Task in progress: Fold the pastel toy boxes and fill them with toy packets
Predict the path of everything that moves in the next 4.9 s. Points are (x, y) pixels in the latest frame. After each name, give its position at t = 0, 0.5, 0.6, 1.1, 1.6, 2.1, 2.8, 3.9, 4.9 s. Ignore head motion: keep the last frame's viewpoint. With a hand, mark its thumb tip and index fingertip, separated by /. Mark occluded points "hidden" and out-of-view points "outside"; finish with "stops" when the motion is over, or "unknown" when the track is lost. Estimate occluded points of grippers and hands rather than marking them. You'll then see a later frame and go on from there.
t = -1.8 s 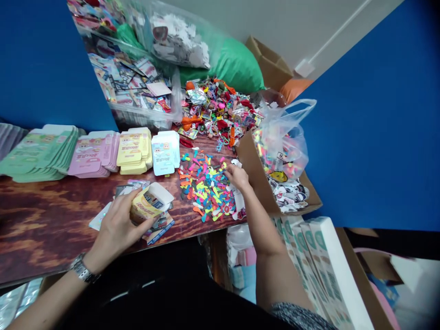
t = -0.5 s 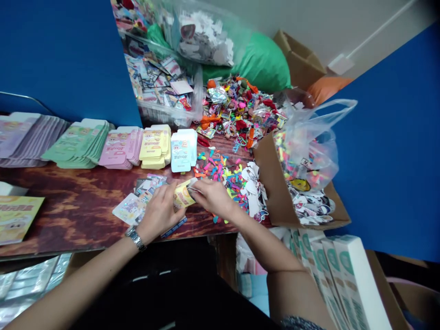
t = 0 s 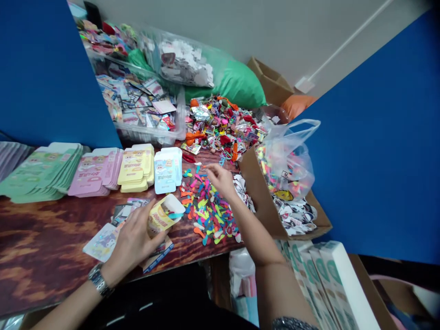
yellow toy box: (164, 215) (163, 215) (164, 216) (156, 217) (152, 219) (155, 214) (151, 216) (126, 237) (111, 251)
blue toy packet: (223, 160) (218, 161) (218, 162) (212, 162) (164, 207) (162, 210) (159, 214) hidden hidden
small green toy packet: hidden hidden hidden hidden hidden hidden (213, 151) (131, 217) (141, 223)
left hand: (166, 227)/(157, 199) (165, 226)/(156, 199) (166, 227)/(156, 200) (161, 226)/(150, 198) (156, 228)/(148, 200) (158, 223)/(150, 197) (159, 226)/(146, 198) (153, 236)/(135, 207) (146, 239)/(122, 208)
right hand: (207, 172)/(205, 170) (219, 165)/(222, 163) (219, 164)/(224, 163) (214, 166)/(214, 163) (167, 210)/(164, 209) (165, 213)/(158, 209) (213, 156)/(212, 152) (147, 229)/(132, 225) (147, 238)/(138, 221)

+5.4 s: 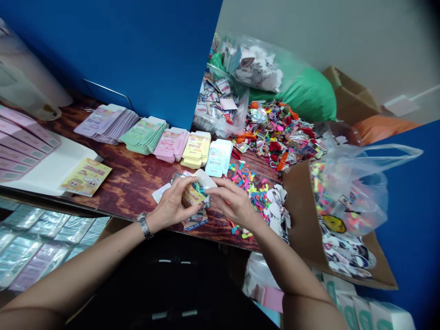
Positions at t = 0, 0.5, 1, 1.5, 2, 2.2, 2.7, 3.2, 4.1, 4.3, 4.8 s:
yellow toy box: (195, 193) (194, 194) (194, 192) (191, 193) (137, 181) (114, 172) (104, 181) (108, 182) stops
yellow toy box: (195, 148) (195, 148) (195, 148) (195, 148) (195, 148) (195, 148) (192, 150) (190, 172) (192, 184) (189, 184) (187, 187)
left hand: (198, 203)/(198, 178) (195, 203)/(196, 172) (198, 203)/(190, 170) (193, 203)/(187, 171) (146, 188)/(128, 159) (119, 182)/(97, 154) (139, 175)/(121, 148) (204, 186)/(178, 148) (191, 194)/(191, 169) (191, 194)/(186, 163) (189, 193)/(183, 160)
right hand: (213, 198)/(203, 191) (207, 194)/(200, 183) (203, 191)/(197, 185) (200, 202)/(203, 180) (193, 158)/(196, 136) (197, 155)/(199, 132) (196, 156)/(195, 132) (197, 158)/(192, 152) (200, 176)/(199, 172) (194, 181)/(194, 176) (194, 190)/(188, 170)

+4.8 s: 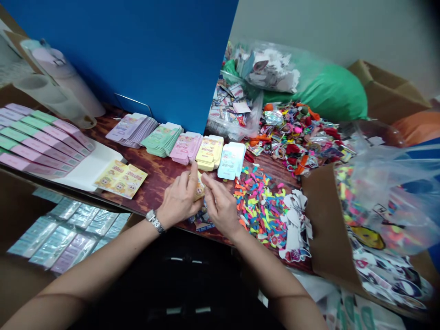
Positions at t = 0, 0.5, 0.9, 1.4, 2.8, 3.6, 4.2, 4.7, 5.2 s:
yellow toy box: (200, 187) (202, 180) (178, 170) (181, 172) (216, 188) (218, 193) (224, 197) (236, 200) (236, 193)
dark printed card packet: hidden hidden (202, 189) (207, 185) (212, 186) (213, 189) (220, 195) (227, 195) (233, 195)
white die-cut sticker: hidden hidden hidden hidden (297, 199) (300, 198) (278, 195) hidden hidden
left hand: (202, 194)/(197, 161) (206, 196)/(193, 159) (196, 188)/(183, 160) (188, 188)/(175, 167) (211, 200)/(205, 175) (212, 203)/(208, 179) (217, 207)/(216, 183) (224, 209)/(231, 187) (224, 204)/(227, 181)

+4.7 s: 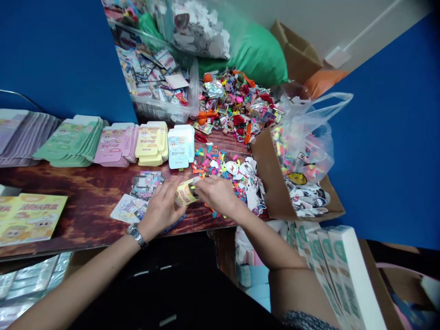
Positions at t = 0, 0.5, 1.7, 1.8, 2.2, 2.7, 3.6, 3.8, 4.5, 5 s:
yellow toy box: (186, 192) (183, 187) (173, 185) (171, 188) (167, 195) (162, 199) (159, 197) (159, 199) (155, 200) (147, 201)
small silvery toy packet: hidden hidden (184, 175) (179, 177) (174, 181) (170, 189) hidden hidden hidden hidden
left hand: (183, 202)/(183, 178) (182, 197)/(176, 173) (179, 197)/(170, 170) (177, 200)/(168, 171) (175, 206)/(167, 178) (173, 205)/(164, 178) (174, 208)/(152, 173) (173, 208)/(161, 181) (167, 206)/(147, 176) (162, 207)/(138, 178)
right hand: (196, 190)/(196, 190) (212, 153)/(209, 147) (198, 168)/(195, 170) (189, 176)/(188, 178) (182, 188)/(179, 186) (179, 191)/(166, 188) (181, 192)/(171, 187) (178, 197)/(166, 189) (168, 194)/(162, 189) (163, 206)/(148, 186)

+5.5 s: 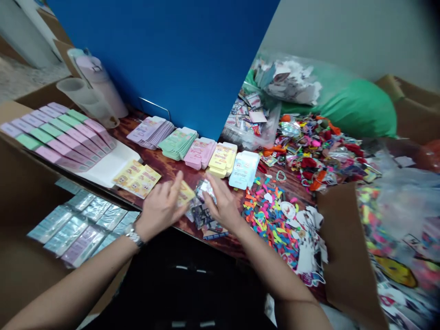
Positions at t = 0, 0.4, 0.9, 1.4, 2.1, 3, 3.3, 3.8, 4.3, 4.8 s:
yellow toy box: (183, 194) (150, 178) (150, 186) stops
yellow toy box: (221, 158) (220, 159) (224, 157) (215, 183) (220, 192) (216, 194) (214, 195) (214, 189) (194, 181) (198, 184)
left hand: (187, 202)/(182, 173) (163, 187)/(153, 164) (211, 186)/(200, 155) (221, 192)/(212, 165) (220, 202)/(221, 178) (217, 203)/(213, 171) (212, 205)/(212, 173) (212, 204)/(209, 172) (211, 202)/(199, 166) (203, 198)/(196, 173)
right hand: (208, 191)/(209, 169) (219, 166)/(223, 142) (232, 148)/(227, 140) (221, 184)/(218, 176) (235, 192)/(231, 175) (224, 196)/(217, 187) (223, 201)/(217, 187) (225, 193)/(228, 177) (209, 214)/(211, 193) (237, 199)/(232, 196)

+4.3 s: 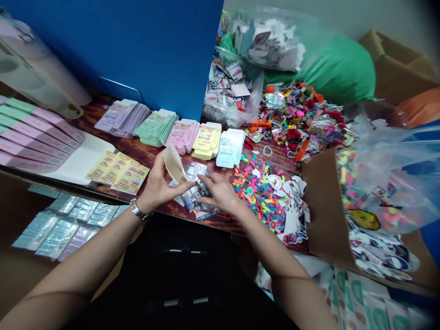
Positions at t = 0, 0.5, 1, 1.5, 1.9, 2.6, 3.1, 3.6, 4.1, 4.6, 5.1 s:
yellow toy box: (175, 166) (182, 169) (195, 179) (206, 181) (209, 182) (212, 185) (213, 185) (215, 186) (215, 188) (216, 186) (215, 184)
dark printed card packet: (203, 187) (208, 181) (204, 176) (208, 179) (212, 180) hidden hidden hidden hidden hidden hidden
round white sticker: hidden (277, 181) (277, 181) (275, 182) (263, 184) (223, 181) (223, 180) hidden hidden hidden hidden
pink and blue balloon bunch: hidden hidden hidden hidden hidden hidden hidden (256, 182) (221, 184) (220, 178) hidden
left hand: (194, 184)/(177, 148) (188, 182)/(177, 158) (199, 188)/(197, 165) (207, 190)/(205, 165) (208, 191)/(209, 168) (209, 194)/(214, 172) (210, 195)/(214, 170) (213, 196)/(214, 173) (215, 198)/(215, 175) (214, 195)/(215, 172) (215, 194)/(214, 169)
right hand: (197, 197)/(197, 176) (222, 178)/(217, 176) (213, 183)/(203, 174) (274, 181)/(278, 176) (270, 182)/(267, 181) (221, 189)/(215, 185) (229, 194)/(220, 185) (254, 186)/(251, 186) (226, 187)/(223, 181) (222, 184)/(220, 182) (258, 162)/(253, 159)

